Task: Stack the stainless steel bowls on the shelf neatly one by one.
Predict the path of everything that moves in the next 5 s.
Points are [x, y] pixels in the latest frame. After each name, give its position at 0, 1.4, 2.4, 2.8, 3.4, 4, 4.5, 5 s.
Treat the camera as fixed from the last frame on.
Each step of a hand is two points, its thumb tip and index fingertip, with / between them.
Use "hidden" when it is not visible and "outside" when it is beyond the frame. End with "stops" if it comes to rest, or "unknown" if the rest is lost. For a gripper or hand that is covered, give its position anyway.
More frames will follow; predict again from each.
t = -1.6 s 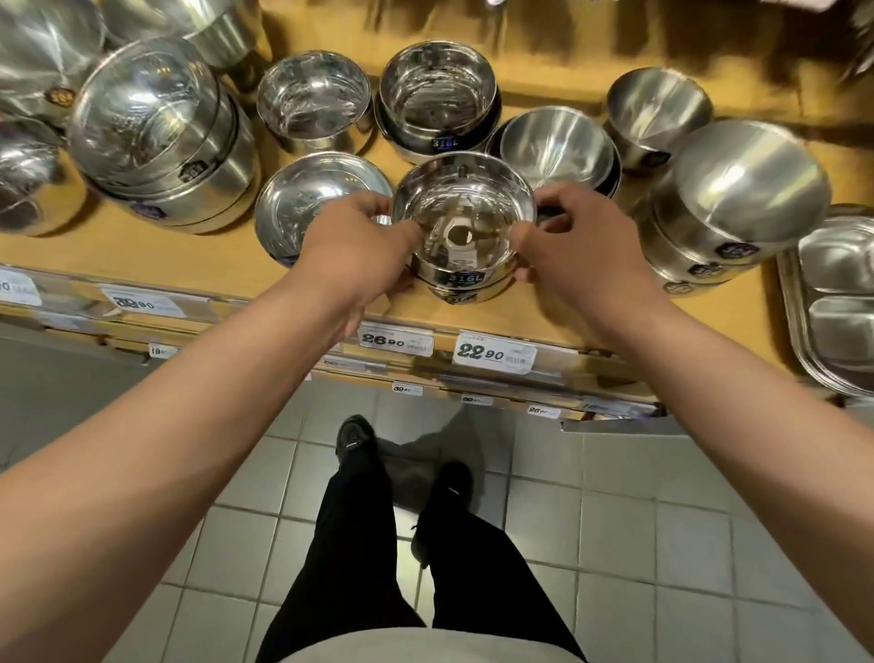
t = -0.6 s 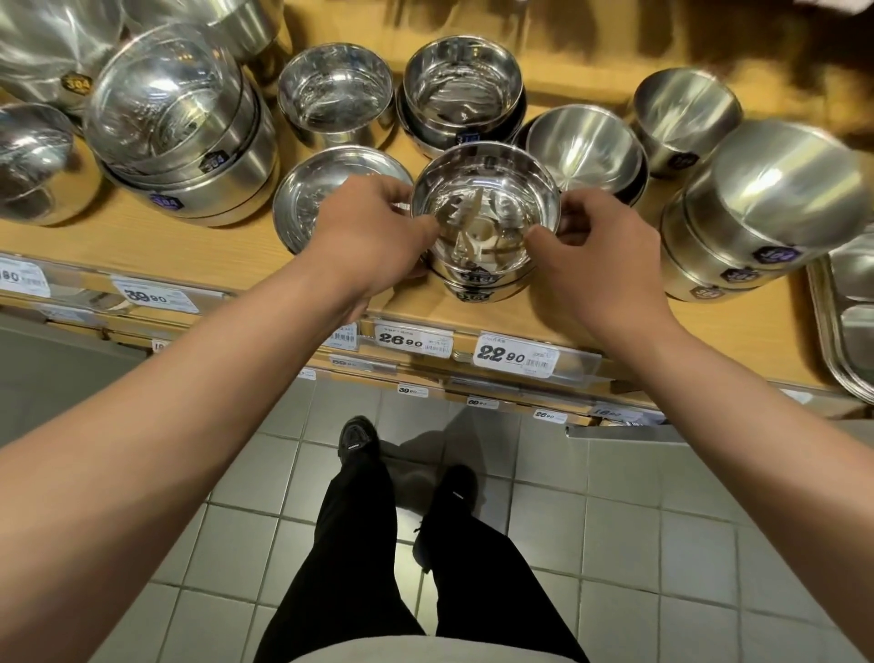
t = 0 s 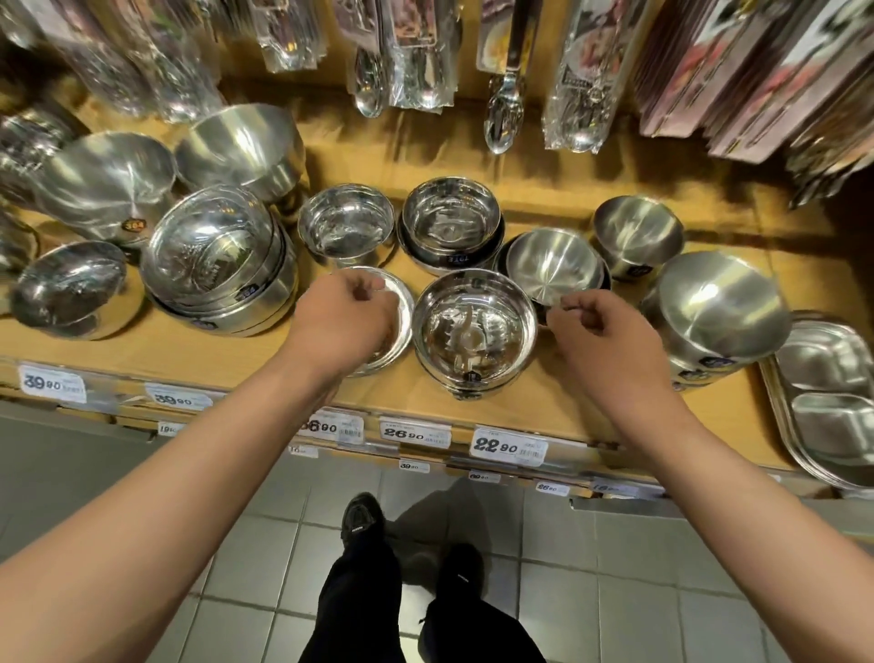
polished steel bowl with 316L sticker: [451, 219] [448, 216] [37, 206] [92, 196] [279, 166] [391, 244] [425, 271] [447, 268]
polished steel bowl with 316L sticker: [347, 224] [347, 224] [363, 235] [367, 236] [469, 211] [488, 305] [492, 319] [490, 329]
left hand: [389, 293]/[396, 299] [407, 212]/[394, 202] [1, 255]/outside [45, 234]/[51, 210] [209, 195]/[219, 177] [322, 271]/[323, 253] [358, 291]/[358, 275] [380, 285]/[387, 271]
right hand: [553, 308]/[552, 301] [593, 295]/[583, 279] [381, 224]/[389, 226] [391, 208]/[392, 203] [518, 188]/[518, 167] [536, 290]/[518, 267] [536, 294]/[526, 279] [535, 285]/[517, 273]

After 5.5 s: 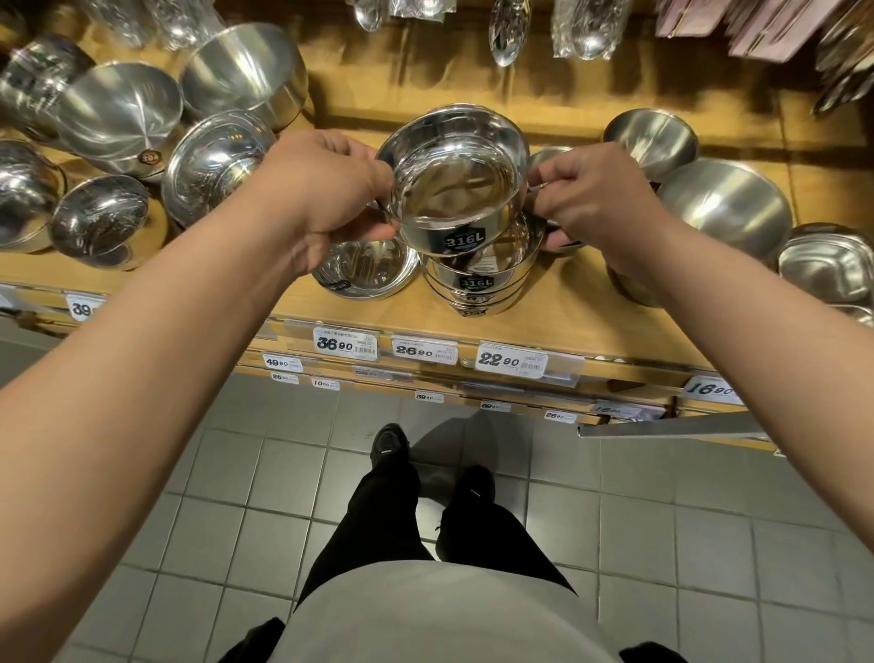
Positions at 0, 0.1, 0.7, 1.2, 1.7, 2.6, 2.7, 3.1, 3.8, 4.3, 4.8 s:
polished steel bowl with 316L sticker: [453, 179] [460, 177] [477, 204] [478, 204] [484, 206] [484, 204] [483, 201] [485, 202] [479, 199] [491, 220] [491, 220]
polished steel bowl with 316L sticker: [486, 262] [485, 264] [475, 281] [475, 281] [475, 281] [475, 281] [475, 281] [475, 281] [471, 273] hidden hidden
small brushed steel bowl: [549, 161] [549, 161] [549, 161] [549, 161] [549, 161] [549, 161] [549, 161] [549, 161] [549, 161] [555, 181] [565, 158]
left hand: [389, 194]/[395, 179] [394, 193]/[401, 177] [419, 196]/[424, 189] [431, 192]/[419, 207] [430, 206]/[429, 213] [422, 176]/[435, 197] [422, 174]/[435, 199] [419, 157]/[437, 194] [412, 162]/[443, 198] [368, 119]/[394, 156] [378, 83]/[400, 105]
right hand: [529, 208]/[516, 201] [540, 196]/[535, 212] [530, 197]/[524, 208] [528, 186]/[524, 207] [538, 199]/[551, 216] [538, 182]/[531, 217] [539, 180]/[533, 218] [564, 193]/[547, 198] [556, 180]/[524, 183] [589, 189]/[601, 170] [605, 159]/[614, 163]

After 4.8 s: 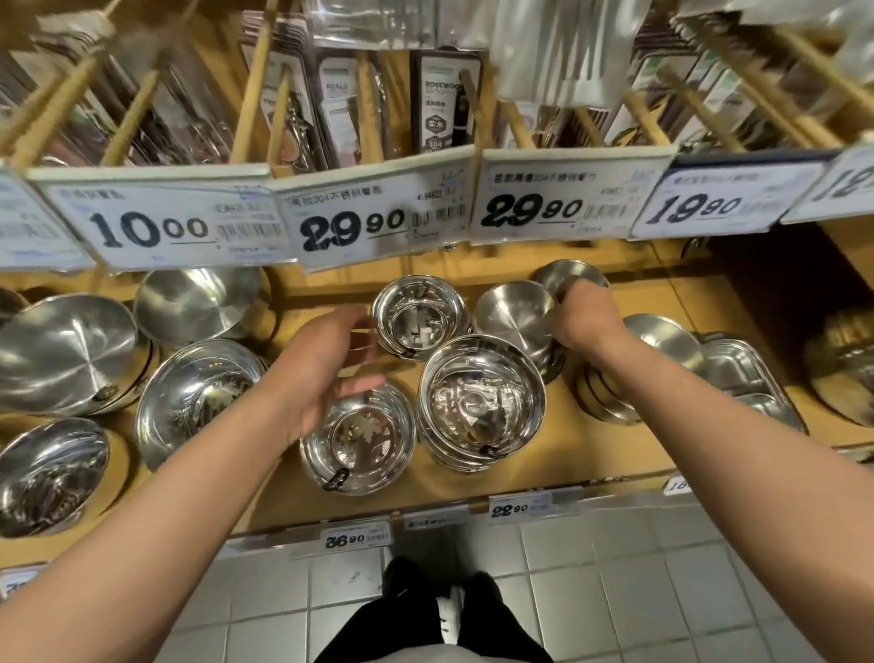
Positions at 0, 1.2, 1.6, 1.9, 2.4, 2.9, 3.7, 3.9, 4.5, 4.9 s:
small brushed steel bowl: [518, 317] [775, 325] [757, 313] [762, 314] [791, 323] [779, 340] [755, 359] [761, 365] [794, 398] [794, 398]
small brushed steel bowl: [569, 279] [569, 279] [560, 293] [561, 287] [564, 274] [591, 277] [654, 287] [650, 291] [667, 303] [681, 312]
left hand: [363, 309]/[386, 324] [562, 277]/[551, 287] [539, 289]/[526, 287] unknown
right hand: [551, 317]/[556, 316] [777, 321]/[766, 330] [754, 324]/[748, 319] [753, 319]/[745, 306] [734, 324]/[725, 294] [723, 309]/[718, 293] [696, 309]/[683, 310] [693, 313]/[680, 317] [700, 317]/[684, 315] [753, 273]/[721, 296]

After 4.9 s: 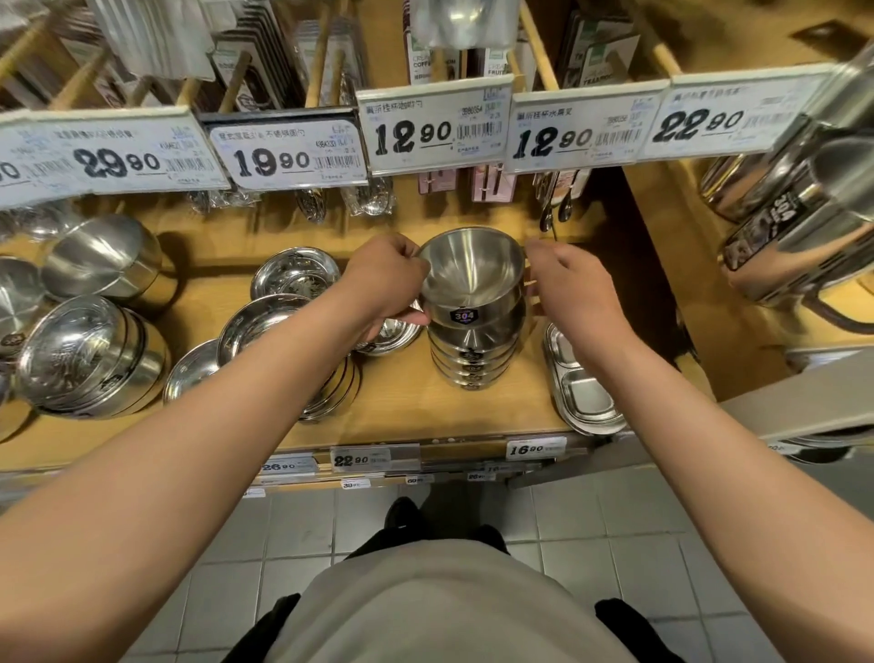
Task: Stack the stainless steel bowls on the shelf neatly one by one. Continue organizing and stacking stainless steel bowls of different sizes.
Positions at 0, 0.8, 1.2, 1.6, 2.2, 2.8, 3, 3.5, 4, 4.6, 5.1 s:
small brushed steel bowl: [474, 338] [474, 338] [474, 338] [474, 338] [475, 351] [481, 350] [484, 345] [490, 344] [488, 323] stops
small brushed steel bowl: [470, 276] [475, 294] [476, 294] [475, 294] [476, 294] [476, 291] [482, 288] [490, 287] stops
stack of brushed steel bowls: [471, 368] [471, 368] [471, 368] [471, 368] [471, 371] [473, 369] [477, 366] [484, 364] [483, 348] stops
shallow wide-rimmed steel bowl: [391, 332] [391, 332] [391, 332] [391, 332] [391, 332] [391, 332] [391, 332] [391, 332] [391, 332] [391, 332] [363, 310]
left hand: [421, 264]/[429, 267] [433, 269]/[436, 274] [430, 267]/[424, 288] [427, 270]/[425, 296] [423, 255]/[428, 301] [426, 290]/[455, 305] [434, 289]/[462, 302] [438, 289]/[463, 304] [408, 327]/[441, 349] [192, 354]/[215, 345] [170, 389]/[179, 383]
right hand: [529, 239]/[513, 263] [519, 286]/[501, 298] [511, 282]/[498, 284] [515, 280]/[498, 291] [520, 264]/[505, 279] [520, 296]/[500, 302] [524, 292]/[507, 296] [535, 293]/[514, 298] [539, 365]/[520, 367] [386, 359]/[382, 362] [393, 339]/[392, 343]

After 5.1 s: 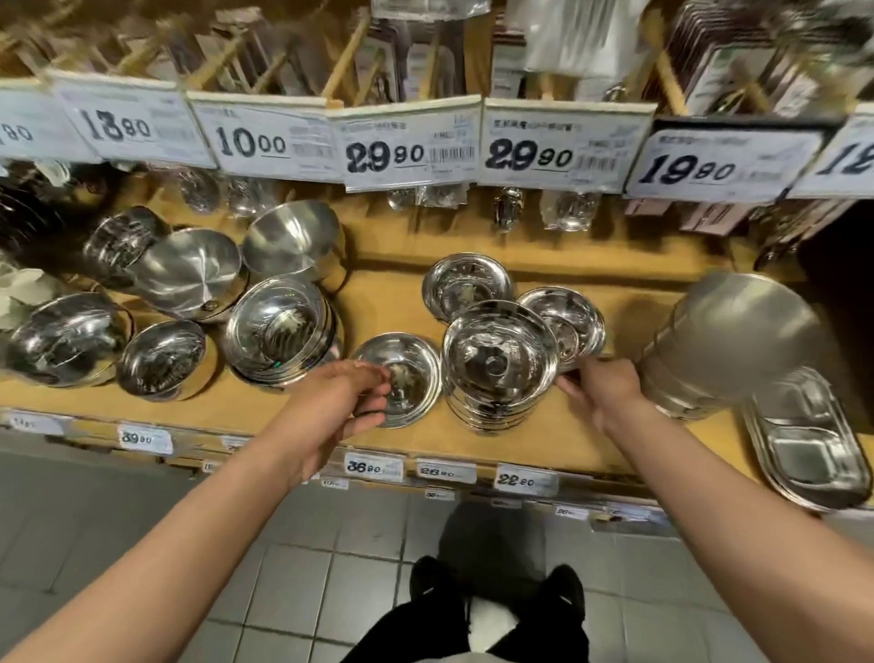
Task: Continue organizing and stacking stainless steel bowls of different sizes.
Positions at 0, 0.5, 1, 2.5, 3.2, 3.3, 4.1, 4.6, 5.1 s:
polished steel bowl with 316L sticker: [500, 354] [500, 354] [499, 355] [549, 327] stops
shallow wide-rimmed steel bowl: [563, 327] [560, 278] [581, 245] [399, 354] [381, 376] [378, 372] [383, 375] [391, 382] [389, 387]
left hand: [378, 379]/[388, 374] [376, 414]/[383, 405] [450, 384]/[460, 388] [342, 400]/[350, 399] [346, 403]/[350, 400] [345, 398]/[348, 389] [348, 384]/[357, 375] [370, 403]/[358, 391] [364, 384]/[365, 385]
right hand: [569, 360]/[570, 365] [572, 312]/[571, 317] [601, 283]/[591, 285] [454, 378]/[446, 373] [426, 393]/[425, 376] [421, 391]/[424, 374] [443, 393]/[441, 389] [446, 390]/[455, 374] [442, 399]/[458, 378]

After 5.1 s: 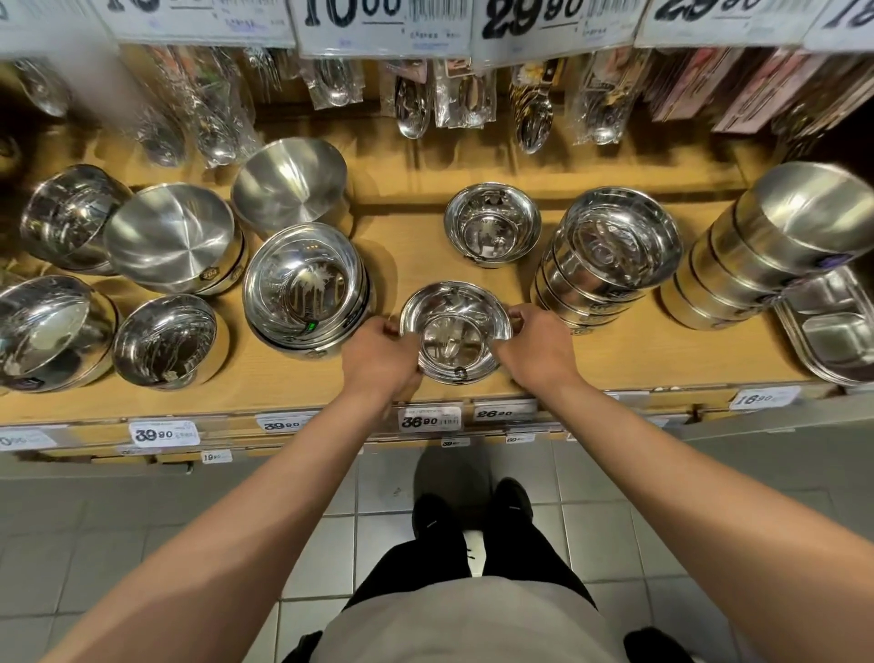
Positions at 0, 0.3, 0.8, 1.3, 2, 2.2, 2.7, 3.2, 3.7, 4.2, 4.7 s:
shallow wide-rimmed steel bowl: [492, 223] [492, 223] [492, 223] [495, 222] [470, 208] [457, 248] [451, 306] [455, 321] stops
left hand: [411, 335]/[411, 336] [414, 347]/[410, 341] [418, 333]/[406, 327] [458, 221]/[453, 241] [433, 226]/[442, 225] [424, 273]/[418, 269] [406, 330]/[407, 337] [398, 336]/[409, 343] [409, 331]/[417, 345] [415, 331]/[413, 337] [376, 370]/[387, 389]
right hand: [495, 339]/[503, 316] [496, 340]/[501, 322] [514, 337]/[513, 326] [537, 337]/[531, 329] [520, 333]/[510, 324] [505, 311]/[495, 308] [494, 324]/[487, 320] [496, 344]/[497, 335] [493, 342]/[499, 321] [490, 333]/[498, 330] [509, 346]/[523, 349]

